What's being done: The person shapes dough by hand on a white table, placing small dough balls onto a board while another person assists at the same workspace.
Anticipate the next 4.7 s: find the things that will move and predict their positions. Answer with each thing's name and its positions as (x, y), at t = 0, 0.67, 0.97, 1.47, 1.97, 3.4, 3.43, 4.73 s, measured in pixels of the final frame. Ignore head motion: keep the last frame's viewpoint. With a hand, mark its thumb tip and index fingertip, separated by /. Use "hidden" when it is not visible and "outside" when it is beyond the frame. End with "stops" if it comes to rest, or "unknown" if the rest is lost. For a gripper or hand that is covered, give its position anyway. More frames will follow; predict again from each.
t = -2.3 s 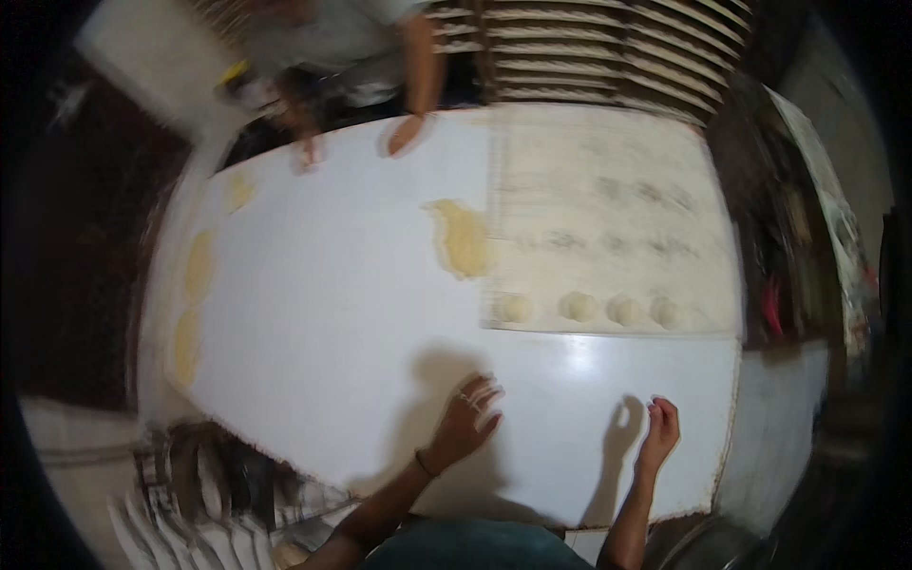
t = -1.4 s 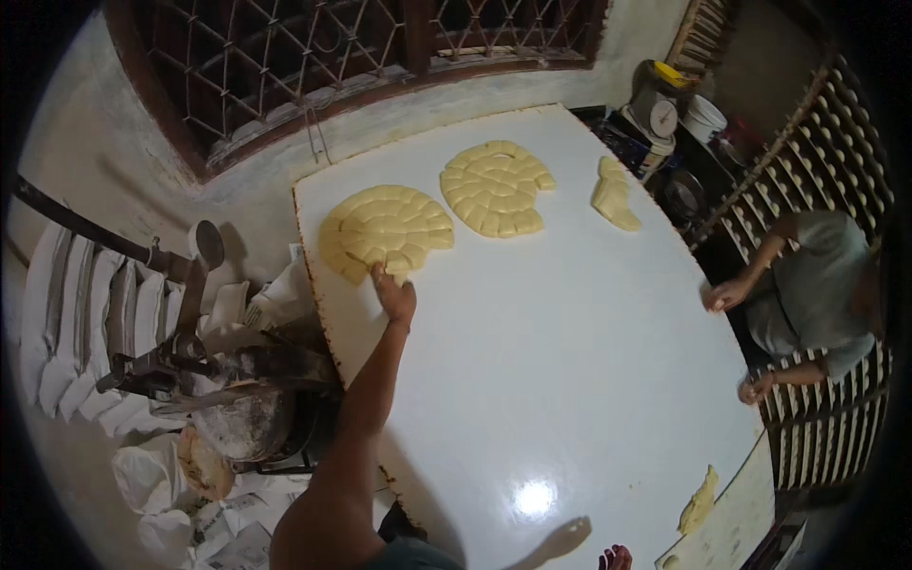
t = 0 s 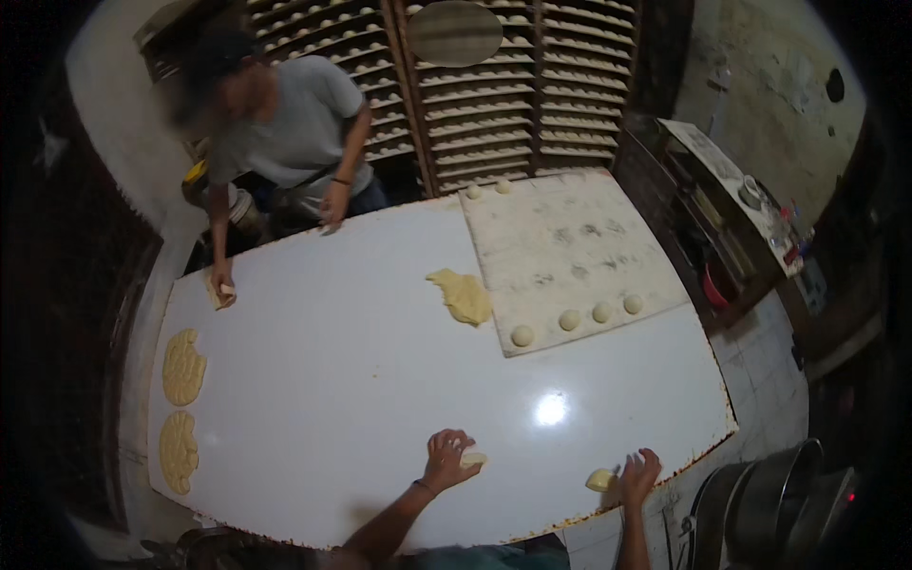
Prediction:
small dough ball: (472, 459) (433, 419) (430, 429) (476, 458) (419, 409) (486, 472) (489, 478) (480, 455)
small dough ball: (600, 480) hidden hidden hidden (626, 480) (661, 462) (652, 465) hidden
left hand: (482, 464)/(475, 450) (442, 413)/(440, 414) (442, 424)/(438, 426) (488, 451)/(481, 444) (426, 403)/(423, 402) (500, 476)/(490, 467) (500, 481)/(492, 472) (486, 446)/(484, 447)
right hand: (622, 459)/(625, 452) (644, 432)/(647, 429) (650, 438)/(649, 440) (608, 457)/(614, 452) (631, 472)/(628, 474) (647, 456)/(642, 467) (640, 459)/(637, 470) (629, 449)/(629, 451)

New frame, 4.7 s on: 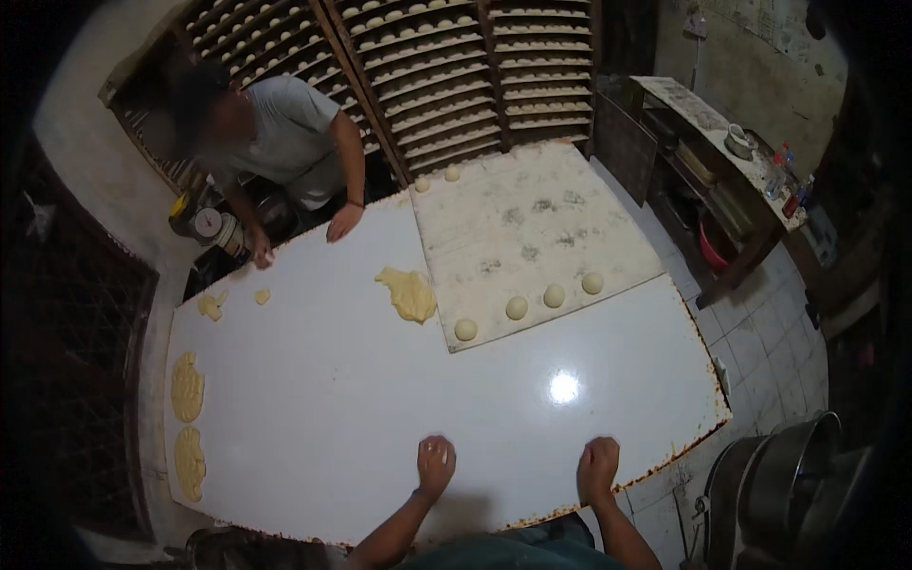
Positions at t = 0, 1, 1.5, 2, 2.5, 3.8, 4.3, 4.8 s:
small dough ball: (439, 453) (398, 464) (411, 436) (525, 352) (618, 267) stops
small dough ball: hidden (589, 485) (664, 286) (647, 259) stops
small dough ball: hidden hidden hidden hidden hidden hidden (216, 477) (382, 456)
left hand: (443, 445)/(441, 446) (408, 447)/(407, 449) (410, 426)/(407, 422) (624, 286)/(620, 263) (552, 318)/(549, 295) (221, 467)/(218, 474) (214, 477)/(210, 478) (381, 466)/(378, 467)
right hand: (597, 445)/(598, 446) (590, 479)/(595, 473) (660, 296)/(664, 279) (655, 275)/(662, 254) (585, 304)/(575, 287) (431, 407)/(436, 402) (377, 408)/(384, 402) (427, 456)/(433, 443)

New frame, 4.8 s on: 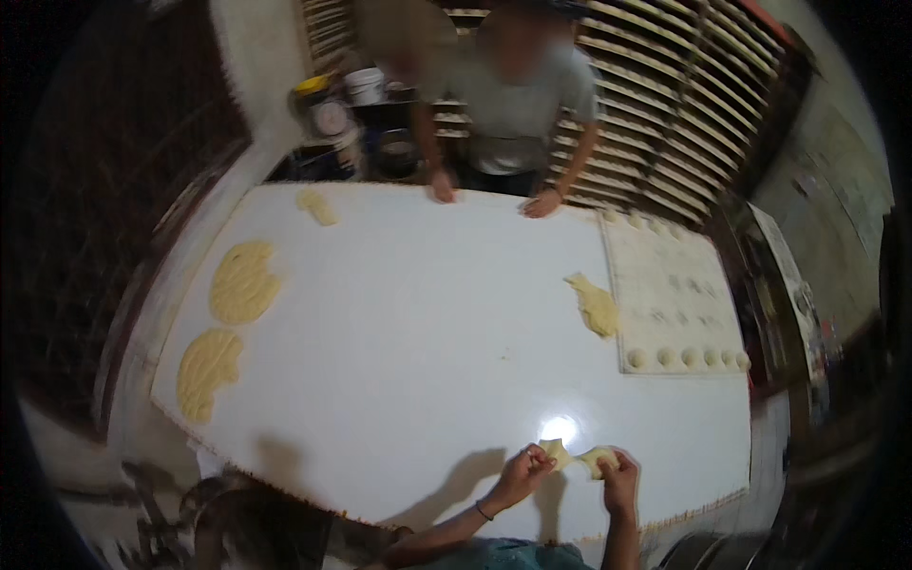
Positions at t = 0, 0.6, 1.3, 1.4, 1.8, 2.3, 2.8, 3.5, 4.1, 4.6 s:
small dough ball: (553, 453) (514, 427) (530, 413) (556, 437) (538, 460) (501, 422) (500, 466) (483, 455) (637, 327) (637, 327)
small dough ball: (600, 460) (652, 507) hidden hidden hidden hidden hidden (668, 383) (660, 330) (660, 330)
left hand: (550, 463)/(539, 463) (533, 434)/(528, 434) (543, 419)/(541, 420) (561, 436)/(559, 436) (539, 439)/(537, 441) (512, 428)/(511, 430) (506, 455)/(503, 455) (485, 446)/(478, 442) (642, 338)/(640, 317) (414, 457)/(393, 453)
right hand: (605, 460)/(605, 450) (651, 500)/(655, 500) (672, 473)/(671, 475) (657, 473)/(657, 476) (654, 487)/(655, 488) (664, 483)/(667, 484) (644, 497)/(645, 496) (668, 388)/(667, 378) (693, 401)/(698, 391) (609, 406)/(605, 400)

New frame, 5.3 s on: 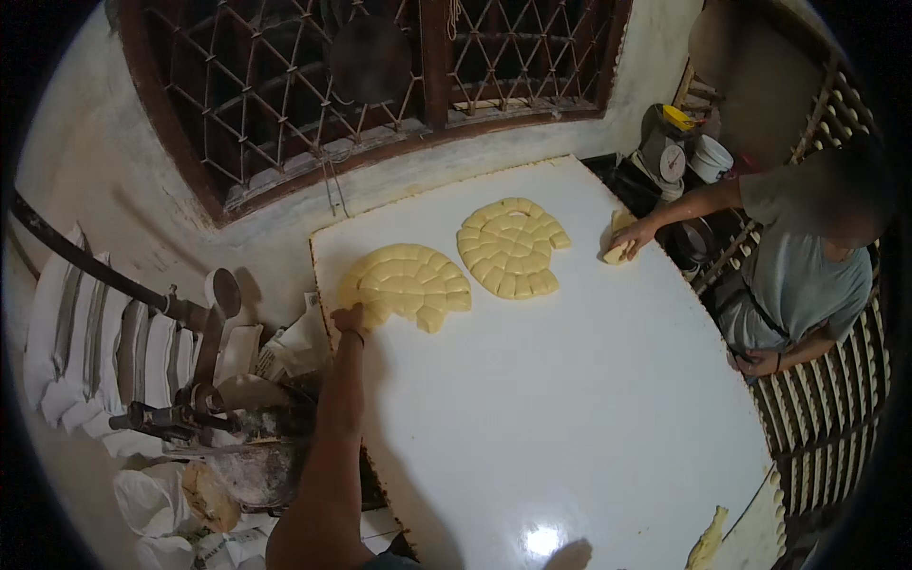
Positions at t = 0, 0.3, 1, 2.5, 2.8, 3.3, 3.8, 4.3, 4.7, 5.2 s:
small dough ball: hidden (511, 496) outside outside outside (604, 543) (579, 563) outside stops
small dough ball: hidden (513, 513) outside hidden hidden hidden outside outside stops
left hand: (356, 303)/(356, 308) (513, 497)/(515, 494) outside outside outside (599, 546)/(596, 547) (582, 557)/(587, 552) outside outside (429, 435)/(417, 419)
right hand: outside/(615, 569) (543, 553)/(538, 542) outside outside outside outside outside outside outside outside

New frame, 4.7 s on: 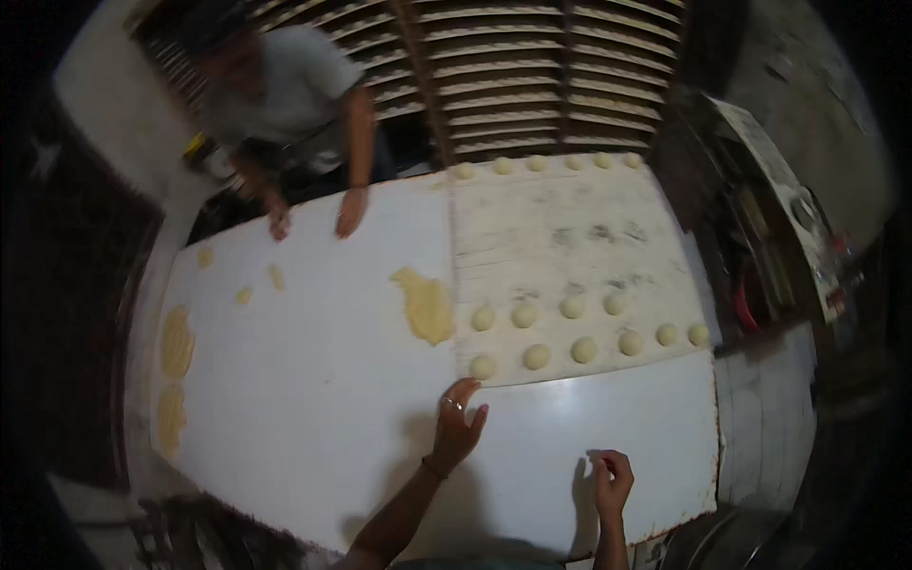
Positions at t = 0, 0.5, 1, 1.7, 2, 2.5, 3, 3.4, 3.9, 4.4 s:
small dough ball: hidden hidden hidden (368, 492) (423, 525) (422, 432) (435, 467) (405, 462) (407, 415) (394, 443)
small dough ball: hidden hidden hidden (372, 485) (558, 540) (592, 521) hidden hidden hidden hidden
left hand: (489, 408)/(482, 386) (223, 452)/(220, 451) (185, 419)/(181, 419) (350, 498)/(352, 470) (417, 522)/(428, 517) (437, 457)/(432, 452) (440, 458)/(437, 457) (419, 457)/(415, 457) (411, 422)/(408, 425) (408, 447)/(407, 443)
right hand: (604, 461)/(604, 455) (428, 395)/(430, 385) (376, 404)/(388, 399) (348, 483)/(361, 468) (551, 545)/(561, 537) (577, 523)/(588, 519) (574, 508)/(578, 509) (577, 519)/(578, 521) (599, 502)/(600, 502) (566, 526)/(567, 527)

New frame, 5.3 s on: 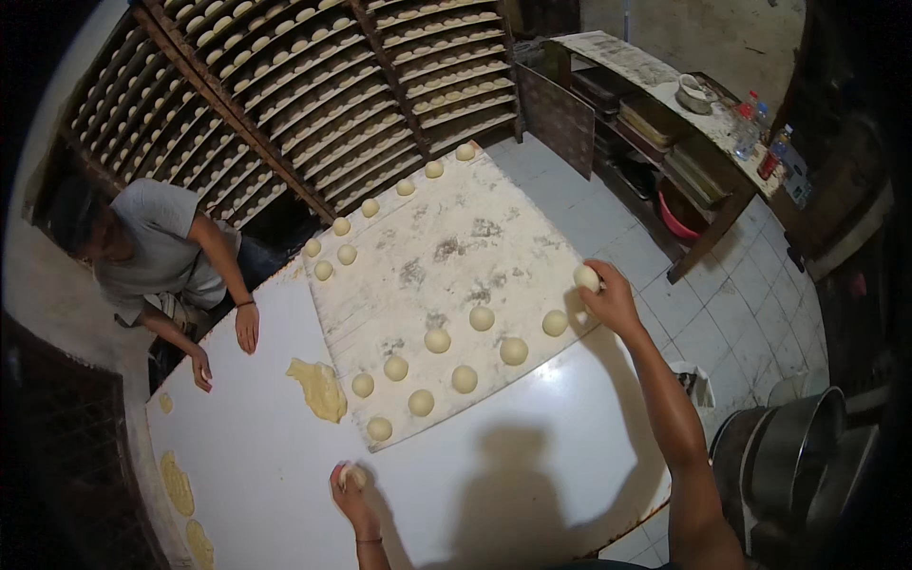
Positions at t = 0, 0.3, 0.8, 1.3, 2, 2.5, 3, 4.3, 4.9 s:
small dough ball: (353, 477) (519, 284) stops
small dough ball: (587, 279) (563, 260) stops
small dough piece: hidden hidden hidden hidden hidden hidden hidden (391, 553) (362, 527)
left hand: (356, 473)/(348, 462) (527, 298)/(518, 277) (476, 324)/(472, 319) (471, 315)/(472, 319) (426, 440)/(425, 440) outside (215, 537)/(215, 540) (390, 544)/(380, 532) (374, 521)/(368, 518)
right hand: (581, 293)/(583, 267) (581, 278)/(594, 246) (675, 370)/(674, 364) (674, 396)/(672, 391) (628, 404)/(624, 399) (398, 492)/(401, 484) (315, 503)/(324, 494) (552, 535)/(560, 529) (525, 527)/(527, 526)

